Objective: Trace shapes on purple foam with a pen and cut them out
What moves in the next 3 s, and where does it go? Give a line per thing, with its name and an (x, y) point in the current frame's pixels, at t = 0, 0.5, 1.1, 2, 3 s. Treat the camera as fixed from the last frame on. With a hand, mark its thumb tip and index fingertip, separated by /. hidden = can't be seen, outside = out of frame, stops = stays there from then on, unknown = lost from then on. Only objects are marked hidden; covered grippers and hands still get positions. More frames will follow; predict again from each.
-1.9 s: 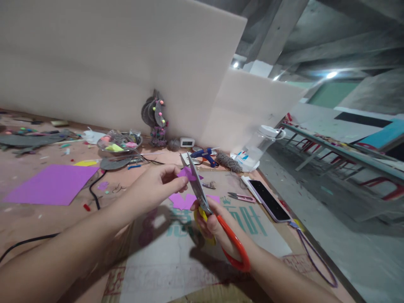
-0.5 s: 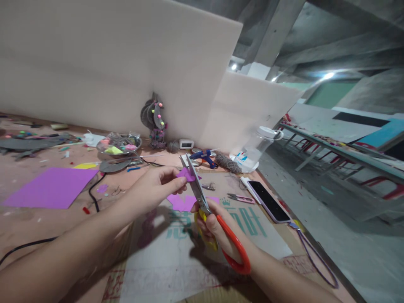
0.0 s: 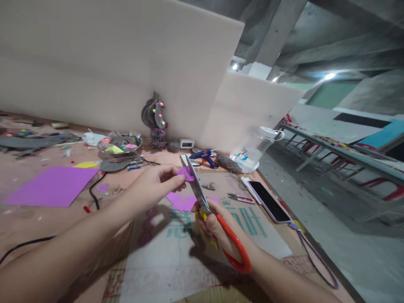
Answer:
left hand: (188, 176)/(184, 184) (186, 174)/(182, 181) (186, 172)/(181, 181) (193, 182)/(187, 189) (192, 182)/(187, 189)

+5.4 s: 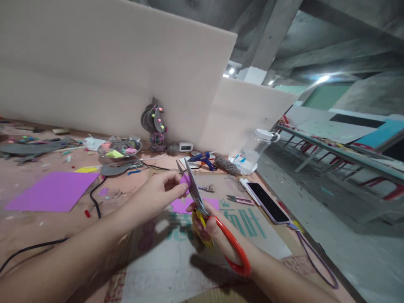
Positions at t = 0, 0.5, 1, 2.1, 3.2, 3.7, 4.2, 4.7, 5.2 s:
left hand: (190, 184)/(183, 194) (186, 183)/(181, 191) (184, 183)/(179, 190) (185, 179)/(179, 185) (184, 183)/(179, 190) (181, 181)/(175, 189) stops

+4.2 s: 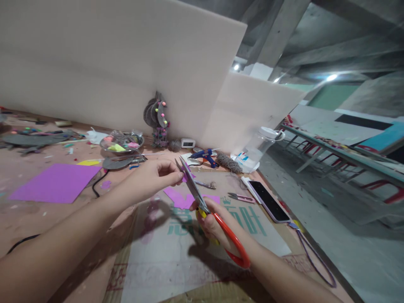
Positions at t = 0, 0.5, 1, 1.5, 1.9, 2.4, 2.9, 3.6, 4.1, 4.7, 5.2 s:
scissors with red and yellow handles: (205, 209) (204, 209) (203, 207) (222, 185) (217, 190) (218, 189) (217, 189) (219, 187) (211, 196) (210, 198) (209, 198)
small rounded purple foam piece: (185, 178) (186, 177) (183, 178) (155, 185) hidden hidden hidden hidden hidden hidden hidden
purple foam strip: hidden hidden hidden (181, 199) (181, 199) (180, 199) (179, 199) (180, 188) (182, 170) (186, 171) (186, 175)
left hand: (184, 176)/(177, 183) (186, 175)/(180, 183) (184, 175)/(178, 184) (158, 181)/(150, 183) (179, 200)/(185, 202) (200, 224)/(217, 211) (170, 198)/(169, 197) (172, 191)/(176, 185) (181, 175)/(178, 161) (184, 178)/(181, 161) (185, 185)/(187, 170)
right hand: (206, 218)/(194, 213) (208, 213)/(191, 212) (201, 213)/(193, 211) (215, 187)/(220, 179) (212, 192)/(218, 185) (212, 192)/(219, 185) (212, 192)/(219, 185) (214, 189)/(219, 181) (204, 203)/(204, 199) (203, 205)/(204, 203) (200, 208)/(203, 206)

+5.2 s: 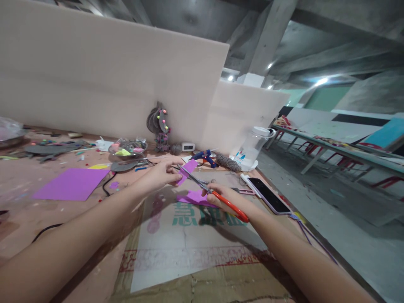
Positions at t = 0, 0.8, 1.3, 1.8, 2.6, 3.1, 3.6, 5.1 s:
scissors with red and yellow handles: (209, 189) (207, 198) (205, 199) (216, 186) (222, 178) (206, 187) stops
purple foam strip: (187, 170) (183, 179) (182, 180) (182, 171) (200, 172) (194, 163) stops
left hand: (186, 178)/(187, 166) (188, 179)/(183, 181) (186, 182)/(180, 183) (180, 177)/(178, 180) (195, 172)/(191, 184) (188, 164)/(190, 173) (192, 164)/(192, 174) (192, 167)/(192, 177)
right hand: (201, 197)/(204, 198) (199, 207)/(202, 202) (199, 209)/(200, 201) (208, 194)/(212, 185) (215, 180)/(211, 177) (208, 195)/(199, 198) (207, 193)/(202, 198) (207, 191)/(200, 194)

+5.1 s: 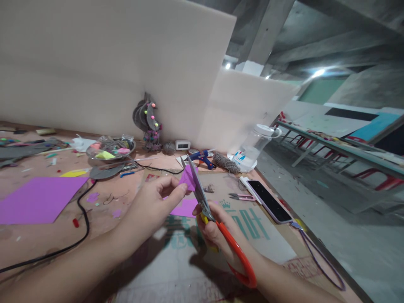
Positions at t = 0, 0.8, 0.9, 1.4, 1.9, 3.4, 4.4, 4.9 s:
purple foam strip: (188, 178) (188, 178) (187, 178) (186, 178) (184, 178) (177, 177) (177, 175) (184, 182)
left hand: (187, 184)/(186, 195) (186, 183)/(186, 195) (186, 183)/(185, 195) (184, 181)/(185, 191) (182, 180)/(183, 190) (175, 173)/(174, 182) (183, 178)/(182, 184) (188, 186)/(182, 194)
right hand: (205, 224)/(196, 217) (206, 226)/(195, 217) (205, 228)/(195, 217) (205, 227)/(195, 217) (204, 227)/(194, 216) (202, 230)/(194, 219) (210, 226)/(190, 220) (212, 228)/(192, 218)

